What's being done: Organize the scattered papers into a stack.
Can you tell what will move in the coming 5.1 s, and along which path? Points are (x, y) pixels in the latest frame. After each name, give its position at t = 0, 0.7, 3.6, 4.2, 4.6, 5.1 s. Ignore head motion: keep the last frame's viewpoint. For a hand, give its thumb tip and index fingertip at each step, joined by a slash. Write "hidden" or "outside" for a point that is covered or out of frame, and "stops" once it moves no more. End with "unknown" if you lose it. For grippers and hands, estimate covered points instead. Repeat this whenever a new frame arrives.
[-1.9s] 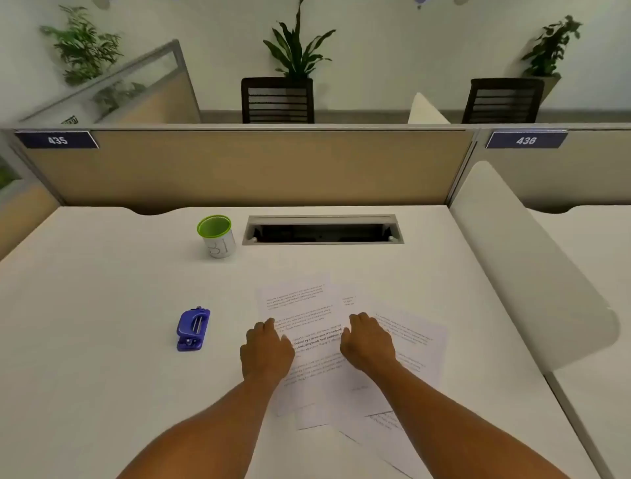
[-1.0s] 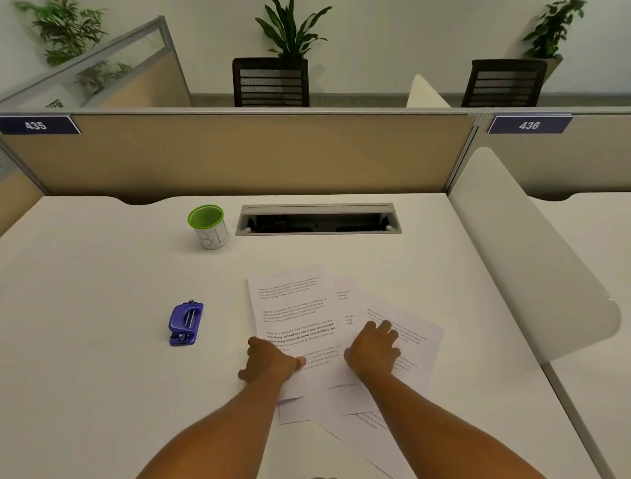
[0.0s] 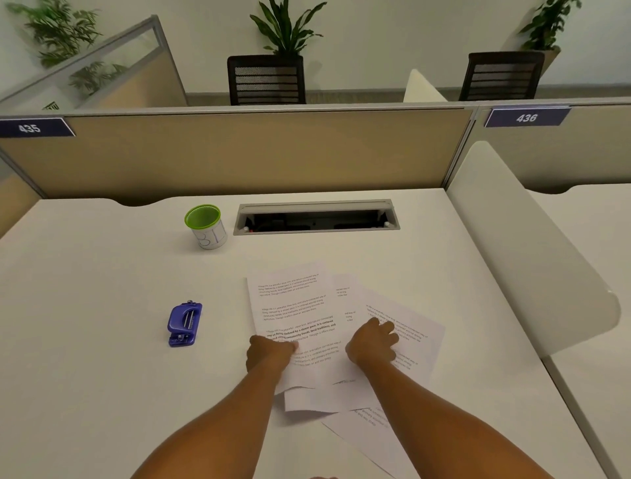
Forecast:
white printed papers: (306, 334) (313, 311) (307, 358) (290, 357) (301, 368) (313, 356)
single printed sheet: (396, 361) (396, 361) (389, 374) (399, 324) (340, 335) hidden
left hand: (298, 344)/(270, 345) (289, 316)/(287, 302) (285, 361)/(282, 359) (264, 359)/(262, 356) (262, 361)/(271, 363) (285, 355)/(283, 354)
right hand: (356, 347)/(372, 329) (355, 312)/(377, 306) (372, 369)/(423, 369) (421, 325)/(432, 317) (376, 327)/(375, 317) (360, 351)/(349, 335)

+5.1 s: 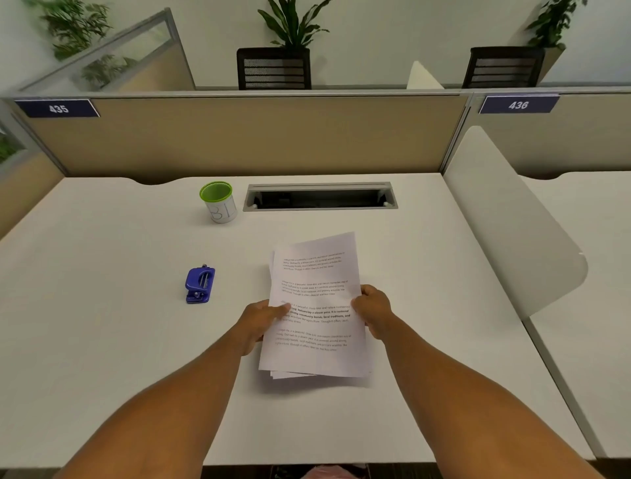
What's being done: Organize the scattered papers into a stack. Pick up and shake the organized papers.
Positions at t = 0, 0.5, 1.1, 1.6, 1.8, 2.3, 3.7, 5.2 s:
white printed papers: (315, 306) (310, 300) (320, 258) (324, 200) (322, 224) (320, 242) (329, 215) (331, 261)
left hand: (291, 306)/(289, 308) (298, 289)/(305, 288) (294, 257)/(293, 249) (292, 207)/(291, 200) (300, 217)/(288, 205) (297, 232)/(288, 219) (283, 226)/(275, 219) (279, 243)/(273, 234)
right hand: (357, 305)/(347, 293) (350, 297)/(352, 317) (358, 262)/(364, 256) (358, 220)/(365, 213) (354, 229)/(362, 211) (350, 241)/(356, 226) (373, 242)/(387, 228) (382, 251)/(382, 246)

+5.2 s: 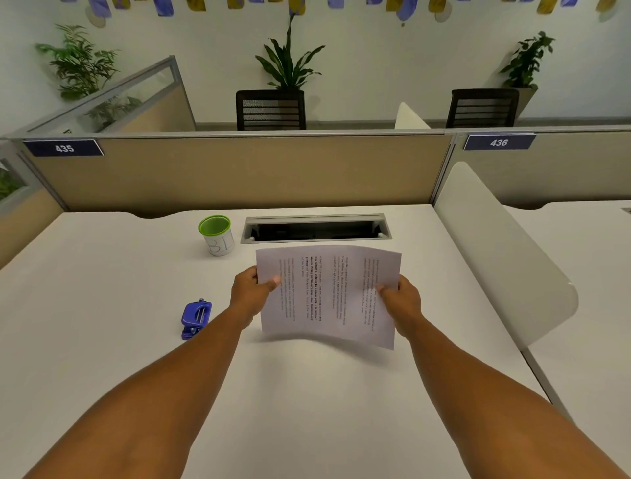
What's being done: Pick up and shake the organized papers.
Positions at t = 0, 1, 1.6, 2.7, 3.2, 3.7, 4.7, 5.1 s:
white printed papers: (328, 294) (326, 247) (333, 253) (332, 274) (355, 246) (355, 241) (329, 259) (330, 267)
left hand: (277, 277)/(271, 268) (305, 263)/(298, 255) (304, 257)/(299, 250) (295, 266)/(292, 258) (295, 268)/(285, 257) (297, 266)/(282, 254) (277, 258)/(270, 254) (279, 268)/(271, 260)
right hand: (378, 283)/(379, 278) (362, 288)/(369, 271) (365, 281)/(369, 273) (365, 279)/(363, 269) (371, 275)/(379, 260) (370, 272)/(379, 256) (379, 284)/(385, 275) (378, 289)/(385, 279)

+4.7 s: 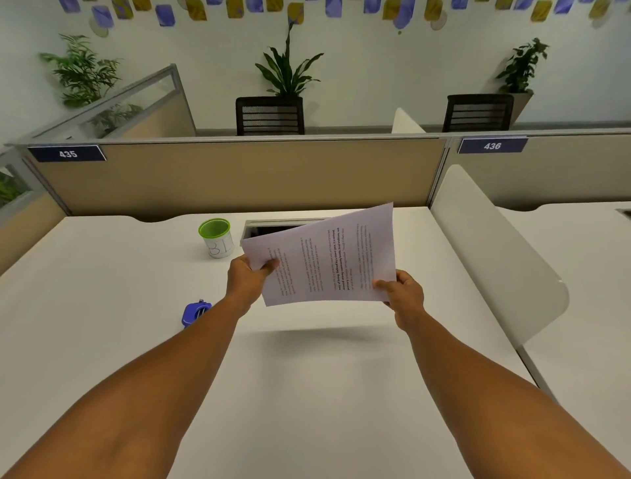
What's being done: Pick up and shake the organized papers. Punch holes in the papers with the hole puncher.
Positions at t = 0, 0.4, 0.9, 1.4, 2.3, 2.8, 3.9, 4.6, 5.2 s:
white printed papers: (325, 259) (327, 267) (332, 287) (331, 292) (347, 268) (333, 258) (330, 291) (337, 314) (335, 315)
left hand: (275, 258)/(268, 254) (277, 267)/(269, 260) (278, 290)/(273, 282) (275, 296)/(269, 285) (278, 274)/(269, 268) (304, 265)/(301, 262) (305, 282)/(304, 278) (301, 304)/(300, 302) (257, 290)/(257, 289)
right hand: (375, 283)/(381, 275) (374, 288)/(381, 278) (384, 295)/(383, 288) (386, 299)/(386, 290) (399, 299)/(399, 290) (375, 299)/(379, 285) (371, 283)/(373, 281) (371, 303)/(369, 298) (368, 307)/(364, 301)

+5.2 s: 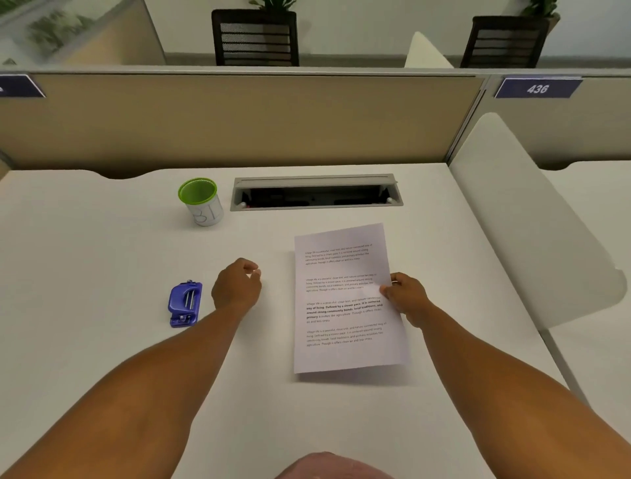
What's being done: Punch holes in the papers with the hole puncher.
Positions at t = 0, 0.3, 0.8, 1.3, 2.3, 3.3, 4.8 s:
white printed papers: (346, 298) (341, 296) (333, 296) (332, 289) (334, 288) (334, 307) (330, 307)
blue hole puncher: (184, 303) (185, 303) (186, 303) (214, 297) (281, 288) (285, 301) (284, 301)
left hand: (255, 271)/(255, 269) (205, 275)/(194, 269) (170, 290)/(169, 309) (207, 288)/(207, 300) (281, 282)/(278, 286) (277, 294)/(278, 298) (287, 292)/(271, 291)
right hand: (385, 290)/(380, 283) (377, 287)/(373, 280) (369, 286)/(365, 278) (370, 282)/(366, 274) (373, 280)/(369, 273) (371, 292)/(366, 288) (343, 300)/(346, 285)

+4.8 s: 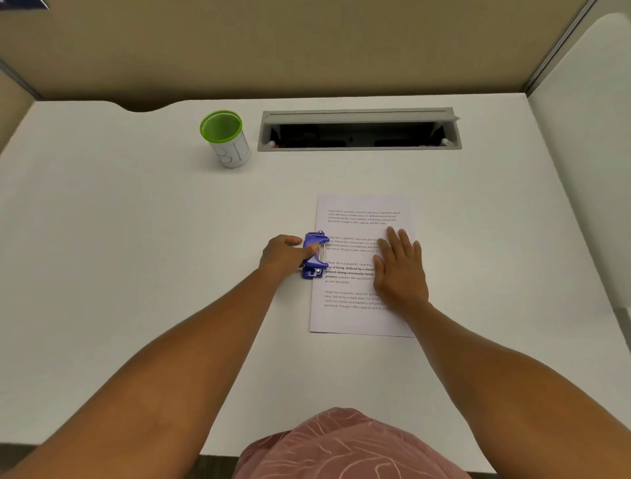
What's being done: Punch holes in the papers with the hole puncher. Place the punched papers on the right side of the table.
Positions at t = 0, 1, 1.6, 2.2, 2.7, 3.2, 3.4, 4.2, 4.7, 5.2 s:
white printed papers: (364, 264) (364, 262) (363, 262) (364, 263) (365, 264) (366, 265) (365, 267) (387, 288) (410, 281) (431, 210)
left hand: (318, 245)/(301, 243) (317, 247)/(301, 242) (317, 247)/(299, 244) (319, 244)/(302, 243) (323, 240)/(299, 245) (325, 283)/(290, 270) (319, 293)/(289, 278) (360, 302)/(357, 298) (376, 293)/(376, 283) (378, 235)/(375, 225)
right hand: (379, 258)/(383, 241) (380, 258)/(384, 240) (380, 259)/(383, 240) (379, 257)/(383, 240) (379, 256)/(385, 238) (384, 269)/(392, 247) (385, 279)/(393, 256) (408, 305)/(417, 280) (442, 294)/(461, 276) (467, 245)/(467, 232)

